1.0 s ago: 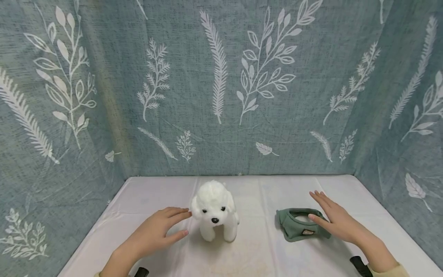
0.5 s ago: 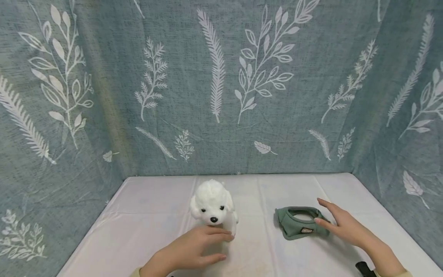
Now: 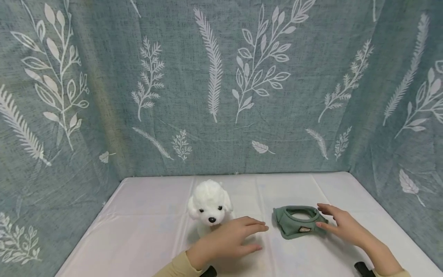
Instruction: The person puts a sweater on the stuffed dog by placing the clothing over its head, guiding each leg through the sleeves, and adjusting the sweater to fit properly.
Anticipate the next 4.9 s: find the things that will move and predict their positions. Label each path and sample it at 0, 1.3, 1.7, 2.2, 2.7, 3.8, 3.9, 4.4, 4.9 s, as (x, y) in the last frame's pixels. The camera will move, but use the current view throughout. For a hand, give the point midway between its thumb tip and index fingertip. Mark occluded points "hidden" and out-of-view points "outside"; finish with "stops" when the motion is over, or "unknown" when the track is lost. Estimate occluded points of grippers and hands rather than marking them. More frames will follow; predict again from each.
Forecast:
small green sweater: (298, 223) (298, 224) (297, 222) (292, 211) (268, 202) (209, 194) (209, 195) (208, 199) (206, 199)
left hand: (255, 234) (269, 212) (265, 209) (259, 194) (236, 182) (180, 176) (178, 177) (174, 182) (174, 189)
right hand: (304, 211) (302, 215) (302, 212) (299, 200) (279, 187) (224, 178) (222, 178) (218, 181) (219, 183)

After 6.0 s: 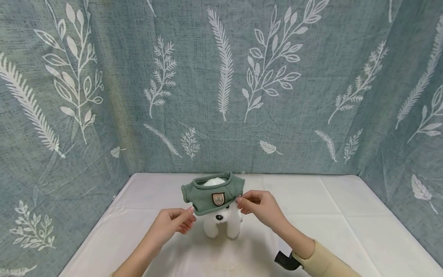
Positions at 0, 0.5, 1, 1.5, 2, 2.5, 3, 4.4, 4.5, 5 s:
small green sweater: (214, 196) (212, 196) (214, 198) (218, 206) (218, 216) stops
left hand: (188, 211) (194, 211) (197, 211) (200, 211) (198, 214) (187, 200) (199, 189) (199, 192) stops
right hand: (228, 199) (222, 199) (226, 205) (227, 212) (232, 217) (231, 209) (218, 187) (219, 190) stops

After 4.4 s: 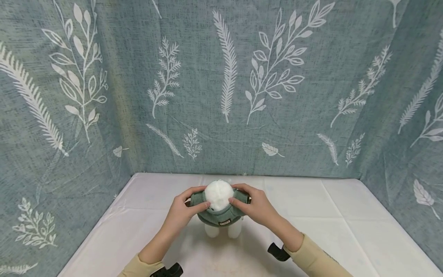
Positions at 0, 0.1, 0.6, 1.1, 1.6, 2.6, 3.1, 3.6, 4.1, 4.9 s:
white plush dog: (219, 196) (219, 196) (219, 196) (219, 196) (219, 196) (221, 195) (224, 196) (224, 201) (223, 204) (223, 207)
small green sweater: (220, 216) (220, 216) (220, 217) (221, 217) (222, 215) (222, 215) (225, 218) (225, 225) (224, 228) (216, 228)
left hand: (201, 193) (201, 194) (200, 194) (198, 196) (200, 189) (210, 193) stops
right hand: (221, 191) (221, 191) (222, 193) (222, 194) (232, 195) (217, 220) (220, 227) (218, 235) (217, 239) (215, 234)

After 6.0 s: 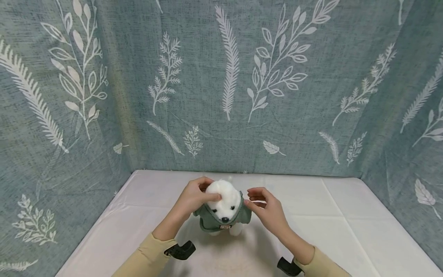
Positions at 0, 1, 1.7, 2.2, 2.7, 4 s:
left hand: (211, 190) (211, 190) (212, 188) (205, 186) (196, 199) (194, 209)
right hand: (236, 195) (237, 206) (235, 198) (214, 186) stops

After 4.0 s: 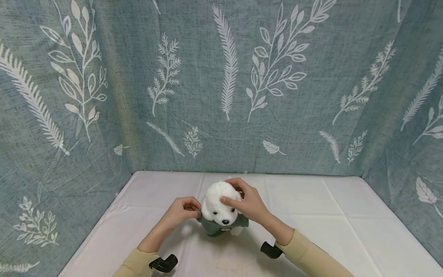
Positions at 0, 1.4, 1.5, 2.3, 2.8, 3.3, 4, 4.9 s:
white plush dog: (222, 209) (222, 207) (223, 206) (222, 205) (219, 205) (221, 205) (229, 204) (241, 205)
small green sweater: (215, 225) (220, 223) (220, 222) (221, 220) (221, 220) (222, 219) (227, 220) (243, 222)
left hand: (195, 210) (193, 205) (191, 201) (195, 200) (190, 203) (193, 187) (208, 192) (217, 195)
right hand: (214, 189) (238, 199) (240, 197) (239, 198) (236, 201) (235, 190) (233, 196) (242, 190)

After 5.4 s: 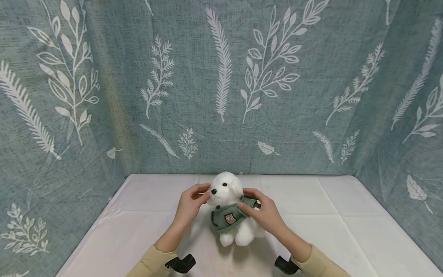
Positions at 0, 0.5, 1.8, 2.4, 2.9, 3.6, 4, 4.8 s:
white plush dog: (229, 202) (228, 207) (232, 219) (219, 197) stops
small green sweater: (232, 215) (228, 209) (225, 204) (231, 200) (231, 210) (231, 213) (230, 216) (230, 217)
left hand: (203, 186) (206, 185) (208, 188) (218, 208) (225, 230) (219, 210) (218, 210) (213, 213)
right hand: (230, 195) (229, 199) (234, 196) (234, 209) (229, 211) (231, 214) (233, 224) (233, 225)

